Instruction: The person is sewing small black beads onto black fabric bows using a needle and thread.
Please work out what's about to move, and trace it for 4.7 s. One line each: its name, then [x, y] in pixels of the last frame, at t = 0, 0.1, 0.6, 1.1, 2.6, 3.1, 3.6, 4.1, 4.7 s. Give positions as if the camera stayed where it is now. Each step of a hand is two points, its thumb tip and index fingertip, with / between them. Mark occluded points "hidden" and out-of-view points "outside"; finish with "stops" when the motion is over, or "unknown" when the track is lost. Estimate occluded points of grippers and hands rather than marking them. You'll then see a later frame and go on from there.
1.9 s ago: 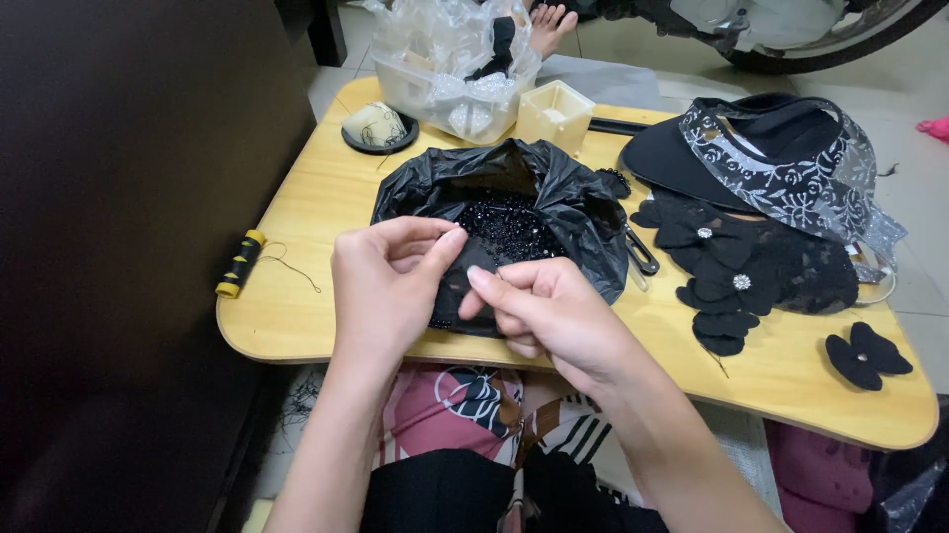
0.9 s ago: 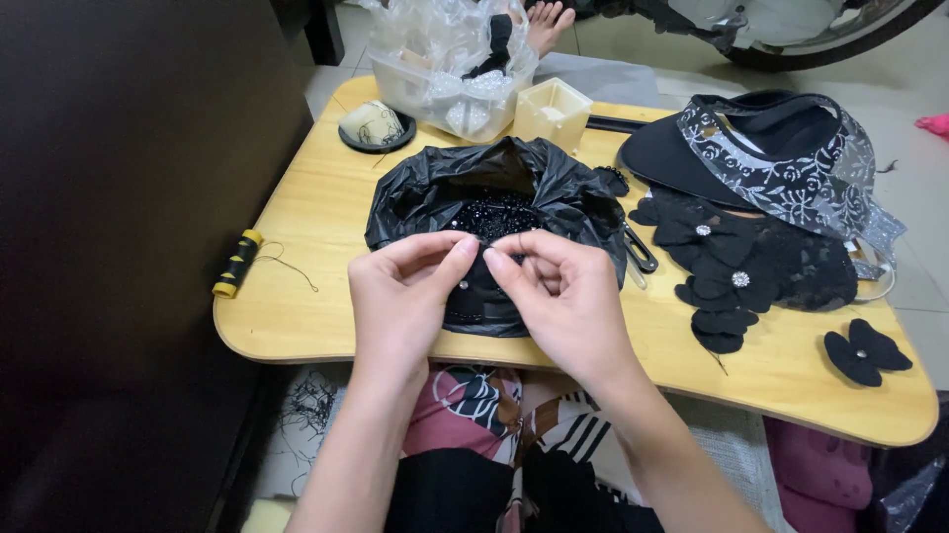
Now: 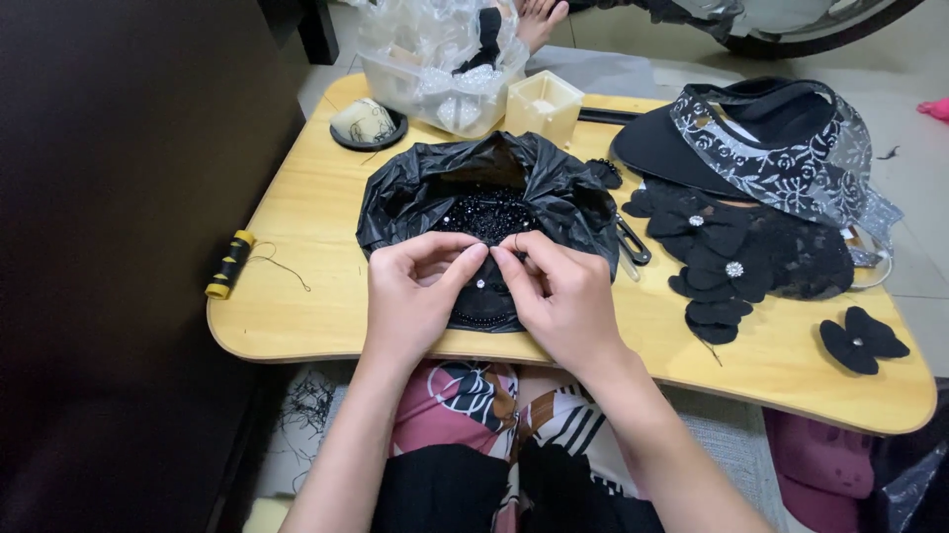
right hand: [504, 249]/[499, 260] [503, 249]/[500, 258] [507, 244]/[503, 257] [512, 242]/[505, 255] [509, 243]/[504, 256] [510, 241]/[505, 256] [510, 243]/[505, 257] [508, 244]/[504, 259] [517, 236]/[506, 223]

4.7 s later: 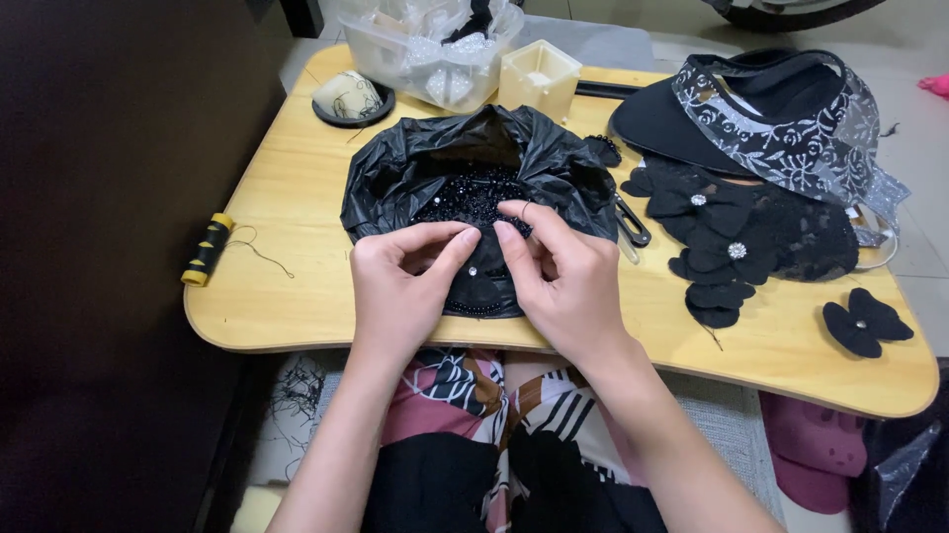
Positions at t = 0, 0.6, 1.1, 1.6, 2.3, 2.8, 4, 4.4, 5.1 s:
black fabric bow with rhinestone and beaded edge: [473, 271] [470, 270] [472, 268] [471, 269] [470, 269] [470, 271] [341, 242] [315, 240] [313, 242]
sewing needle with black thread: hidden hidden hidden hidden hidden hidden [577, 197] [614, 176] [647, 175]
left hand: [469, 238]/[469, 228] [467, 236]/[466, 229] [468, 233]/[465, 223] [465, 234]/[465, 228] [463, 234]/[463, 226] [464, 237]/[464, 228] [319, 202]/[312, 196] [285, 200]/[280, 199] [286, 201]/[277, 202]
right hand: [508, 223]/[496, 209] [497, 228]/[505, 245] [499, 228]/[507, 251] [503, 226]/[511, 252] [506, 223]/[514, 254] [507, 222]/[512, 254] [603, 183]/[583, 187] [615, 189]/[634, 157] [684, 182]/[687, 167]

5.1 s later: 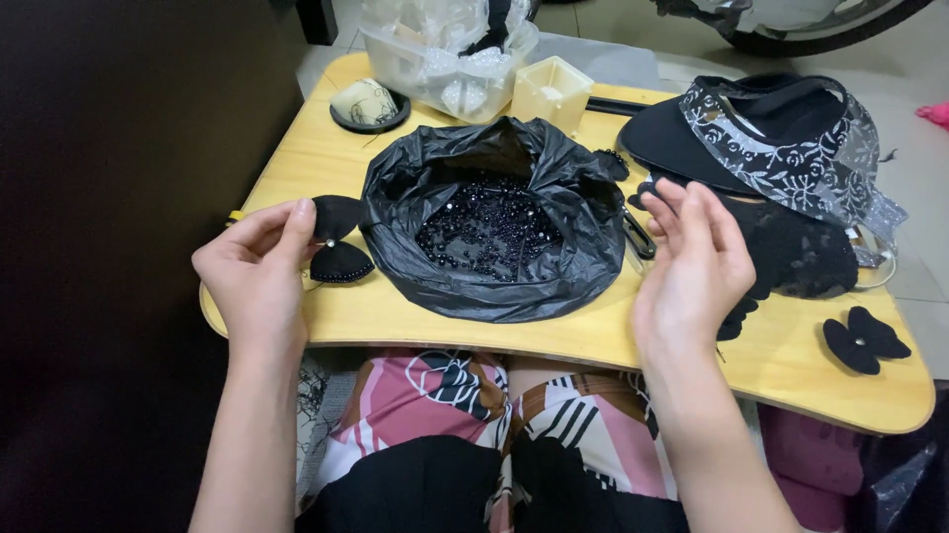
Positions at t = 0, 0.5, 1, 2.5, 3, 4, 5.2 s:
sewing needle with black thread: [658, 190] [681, 193] [682, 188] [605, 196] [607, 196] [521, 233] [471, 254]
left hand: [308, 202]/[299, 203] [313, 205]/[305, 205] [311, 206]/[303, 206] [316, 208]/[307, 207] [317, 207]/[308, 206] [307, 206]/[299, 206] [323, 208]/[319, 205]
right hand: [694, 197]/[697, 183] [694, 200]/[693, 196] [679, 196]/[673, 189] [608, 213]/[601, 212] [608, 213]/[602, 211] [530, 236]/[523, 235] [489, 262]/[483, 258]

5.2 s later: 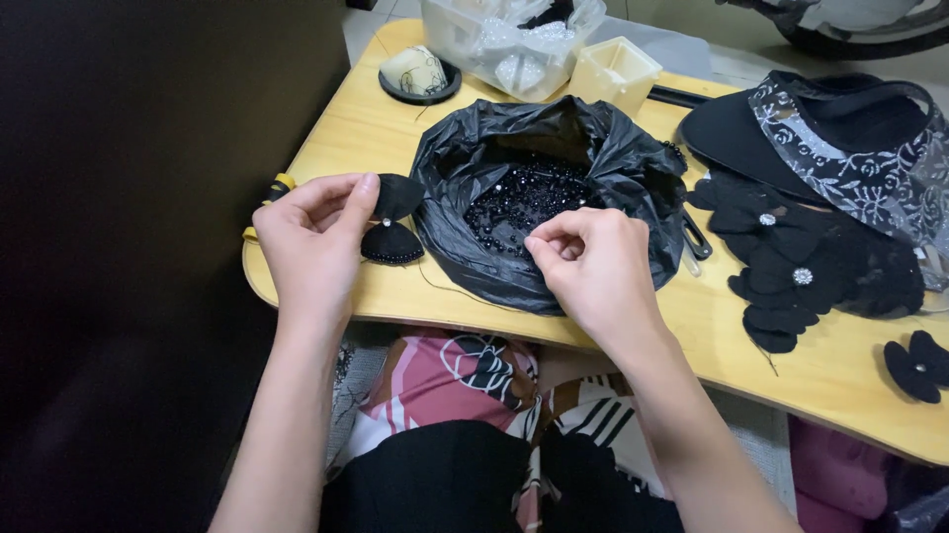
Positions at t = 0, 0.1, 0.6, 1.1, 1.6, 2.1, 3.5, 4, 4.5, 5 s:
sewing needle with black thread: [520, 240] [521, 240] [534, 253] [538, 269] [536, 261] [534, 259] [545, 258] stops
right hand: [538, 250]/[532, 244] [540, 251]/[531, 245] [556, 270]/[545, 267] [560, 286]/[550, 283] [559, 278]/[547, 274] [558, 275]/[548, 272] [565, 272]/[554, 268] [562, 272]/[552, 267] [575, 265]/[563, 265] [574, 268]/[562, 267]

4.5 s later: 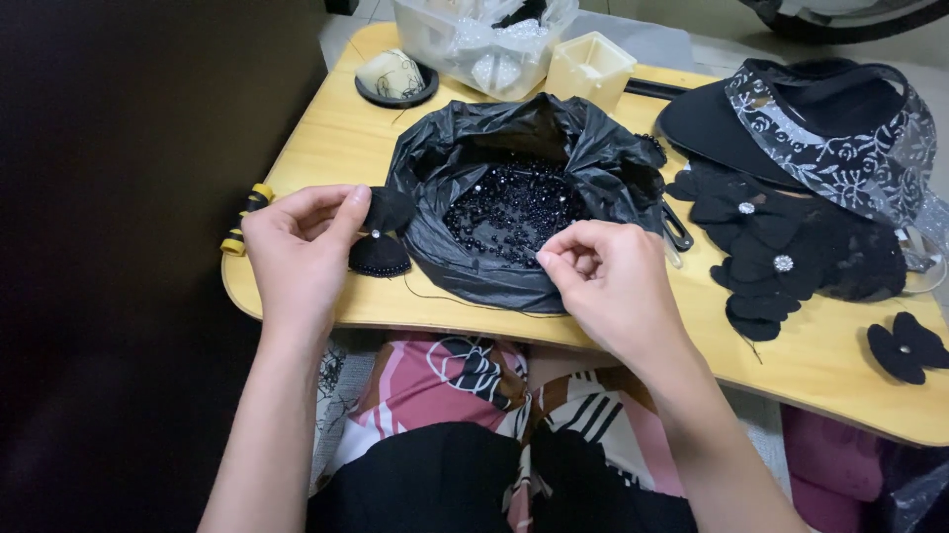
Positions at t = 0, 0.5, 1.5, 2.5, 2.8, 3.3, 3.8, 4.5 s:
sewing needle with black thread: [531, 253] [530, 253] [522, 242] [517, 249] [525, 232] [527, 238] [521, 231] [532, 235]
right hand: [555, 262]/[544, 261] [555, 264]/[543, 264] [541, 255]/[531, 250] [535, 254]/[509, 248] [544, 246]/[533, 246] [547, 250]/[535, 246] [537, 237]/[512, 225] [551, 247]/[540, 246]

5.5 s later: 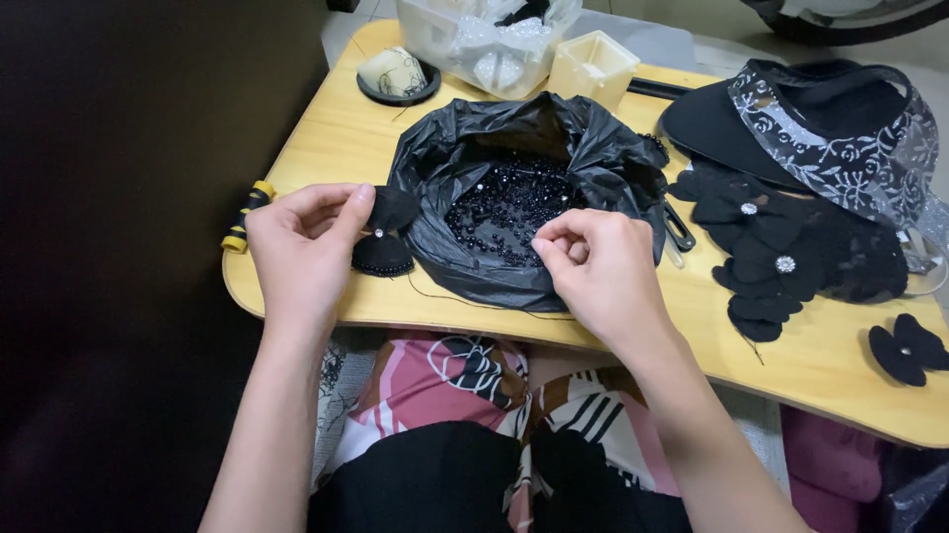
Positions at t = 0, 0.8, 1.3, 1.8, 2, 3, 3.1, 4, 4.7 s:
black fabric bow with rhinestone and beaded edge: [380, 232] [380, 224] [380, 224] [380, 224] [380, 224] [479, 248] [511, 267] [522, 290] [496, 303]
sewing needle with black thread: [528, 238] [536, 183] [535, 199] [539, 202] [552, 199] hidden hidden [524, 237] [537, 253]
left hand: [365, 191]/[361, 189] [396, 176]/[388, 148] [536, 206]/[531, 192] [546, 216]/[553, 205] [557, 228]/[565, 230] [473, 203]/[477, 204] [509, 216]/[509, 218] [511, 253]/[508, 259] [515, 249]/[514, 253]
right hand: [551, 253]/[538, 244] [556, 203]/[549, 187] [540, 212]/[533, 201] [543, 206]/[552, 200] [556, 208]/[560, 199] [644, 172]/[648, 136] [586, 190]/[576, 152] [528, 248]/[520, 274] [540, 266]/[531, 266]

